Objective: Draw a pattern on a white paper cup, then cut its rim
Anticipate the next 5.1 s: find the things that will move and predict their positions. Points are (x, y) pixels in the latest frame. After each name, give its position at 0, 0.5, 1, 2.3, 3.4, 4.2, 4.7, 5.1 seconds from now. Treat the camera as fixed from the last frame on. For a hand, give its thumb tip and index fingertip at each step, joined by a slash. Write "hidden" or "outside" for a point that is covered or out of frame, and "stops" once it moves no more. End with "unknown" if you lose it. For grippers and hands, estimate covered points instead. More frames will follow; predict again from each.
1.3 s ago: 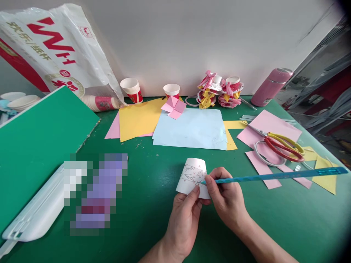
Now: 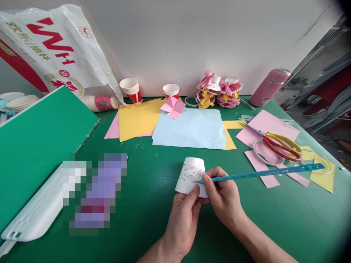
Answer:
white paper cup with drawn pattern: (192, 176) (193, 176) (199, 179) (194, 177) stops
long blue pen: (252, 175) (260, 173) (256, 194) (254, 176) (258, 183) (252, 176) (260, 173) (256, 173)
left hand: (198, 184)/(201, 172) (197, 184)/(202, 175) (194, 182)/(198, 176) (199, 184)/(205, 182) (197, 183)/(201, 175) (198, 184)/(201, 175) (199, 184)/(203, 183) (198, 184)/(202, 178)
right hand: (203, 177)/(206, 184) (206, 176)/(210, 184) (234, 161)/(227, 157) (210, 174)/(210, 181) (202, 180)/(204, 187) (201, 179)/(204, 186) (208, 175)/(210, 185) (205, 177)/(208, 185)

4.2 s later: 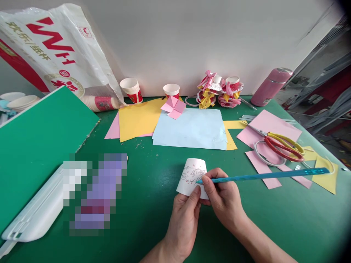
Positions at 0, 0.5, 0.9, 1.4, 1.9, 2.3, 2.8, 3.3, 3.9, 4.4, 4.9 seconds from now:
white paper cup with drawn pattern: (194, 178) (195, 177) (194, 177) (198, 178) (202, 185) (197, 181) stops
long blue pen: (254, 177) (261, 174) (257, 174) (275, 184) (247, 205) (273, 184) (260, 177) (258, 177) (262, 175) (253, 176) (260, 171)
left hand: (199, 184)/(202, 176) (199, 184)/(204, 184) (199, 184)/(202, 179) (197, 182)/(202, 180) (204, 191)/(211, 190) (200, 184)/(206, 184) (202, 186)/(206, 179) (201, 186)/(206, 178) (202, 186)/(205, 178) (202, 187)/(203, 173) (201, 186)/(206, 179)
right hand: (202, 179)/(205, 187) (209, 176)/(211, 185) (205, 177)/(208, 186) (232, 164)/(225, 164) (214, 168)/(213, 162) (230, 168)/(216, 167) (207, 181)/(209, 186) (204, 182)/(206, 187) (208, 179)/(212, 188) (203, 180)/(205, 186) (209, 178)/(213, 186)

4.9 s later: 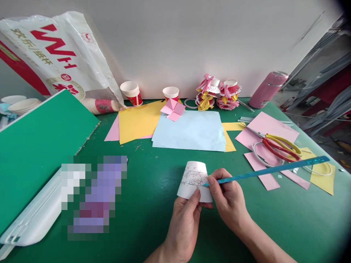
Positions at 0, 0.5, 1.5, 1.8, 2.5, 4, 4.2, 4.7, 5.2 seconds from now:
long blue pen: (257, 172) (251, 176) (254, 173) (257, 171) (242, 202) (257, 183) (261, 184) (256, 178) (258, 178)
left hand: (200, 188)/(205, 181) (198, 187)/(200, 175) (199, 187)/(204, 179) (197, 186)/(204, 182) (199, 190)/(205, 186) (200, 188)/(207, 184) (199, 187)/(205, 181) stops
right hand: (208, 179)/(211, 188) (202, 180)/(205, 188) (205, 179)/(209, 188) (212, 174)/(214, 184) (214, 170)/(214, 159) (204, 182)/(207, 188) (203, 182)/(207, 189) (206, 180)/(210, 188) (206, 180)/(210, 188)

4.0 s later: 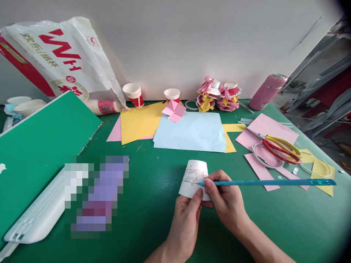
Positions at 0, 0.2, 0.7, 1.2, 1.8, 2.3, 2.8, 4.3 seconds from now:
long blue pen: (257, 183) (261, 184) (256, 178) (258, 177) (254, 177) (252, 176) (268, 180) (254, 181)
right hand: (205, 182)/(208, 188) (204, 182)/(208, 189) (206, 180)/(210, 188) (207, 180)/(211, 188) (206, 179)/(210, 187) (205, 179)/(209, 188) (225, 167)/(220, 171) (202, 181)/(205, 186)

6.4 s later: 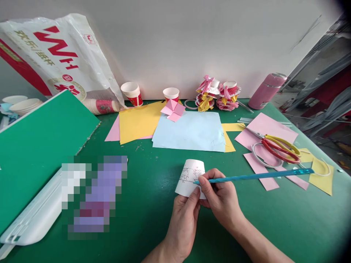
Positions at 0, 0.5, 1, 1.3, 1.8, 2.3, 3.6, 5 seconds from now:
white paper cup with drawn pattern: (192, 178) (193, 178) (193, 179) (193, 178) (205, 186) (196, 181) (192, 178) (193, 178)
long blue pen: (247, 177) (249, 175) (246, 176) (252, 174) (253, 201) (255, 196) (248, 180) (248, 178)
left hand: (197, 185)/(201, 176) (198, 185)/(202, 178) (197, 185)/(201, 175) (197, 186)/(202, 179) (199, 186)/(206, 183) (198, 188)/(202, 189) (197, 184)/(203, 175) (198, 186)/(202, 176)
right hand: (200, 179)/(204, 186) (203, 178)/(207, 185) (201, 179)/(205, 186) (204, 177)/(209, 185) (227, 164)/(222, 159) (232, 161)/(227, 153) (199, 181)/(201, 186) (199, 181)/(203, 187)

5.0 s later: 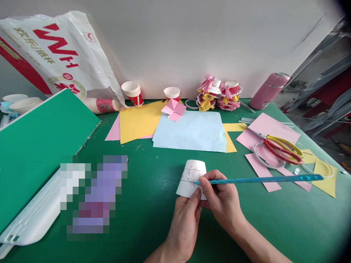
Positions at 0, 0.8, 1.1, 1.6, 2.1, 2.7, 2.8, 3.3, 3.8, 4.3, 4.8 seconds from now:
white paper cup with drawn pattern: (194, 179) (194, 179) (194, 179) (194, 180) (194, 179) (194, 180) (194, 180) (194, 179) (206, 188) (198, 181) (196, 180)
long blue pen: (250, 180) (252, 177) (254, 177) (252, 177) (258, 177) (257, 176) (257, 176) (259, 174) (250, 204) (282, 178) (257, 181)
left hand: (199, 186)/(203, 176) (198, 185)/(201, 175) (199, 187)/(203, 178) (199, 186)/(203, 178) (199, 187)/(204, 181) (200, 187)/(206, 182) (200, 187)/(205, 182) (199, 186)/(205, 187) (198, 187)/(207, 181) (198, 186)/(203, 185) (201, 187)/(208, 184)
right hand: (201, 182)/(204, 188) (203, 179)/(206, 187) (203, 179)/(207, 187) (204, 178)/(207, 186) (207, 179)/(211, 187) (206, 178)/(210, 186) (206, 178)/(210, 187) (209, 178)/(213, 188) (223, 170)/(220, 162) (238, 161)/(225, 159) (206, 179)/(207, 185)

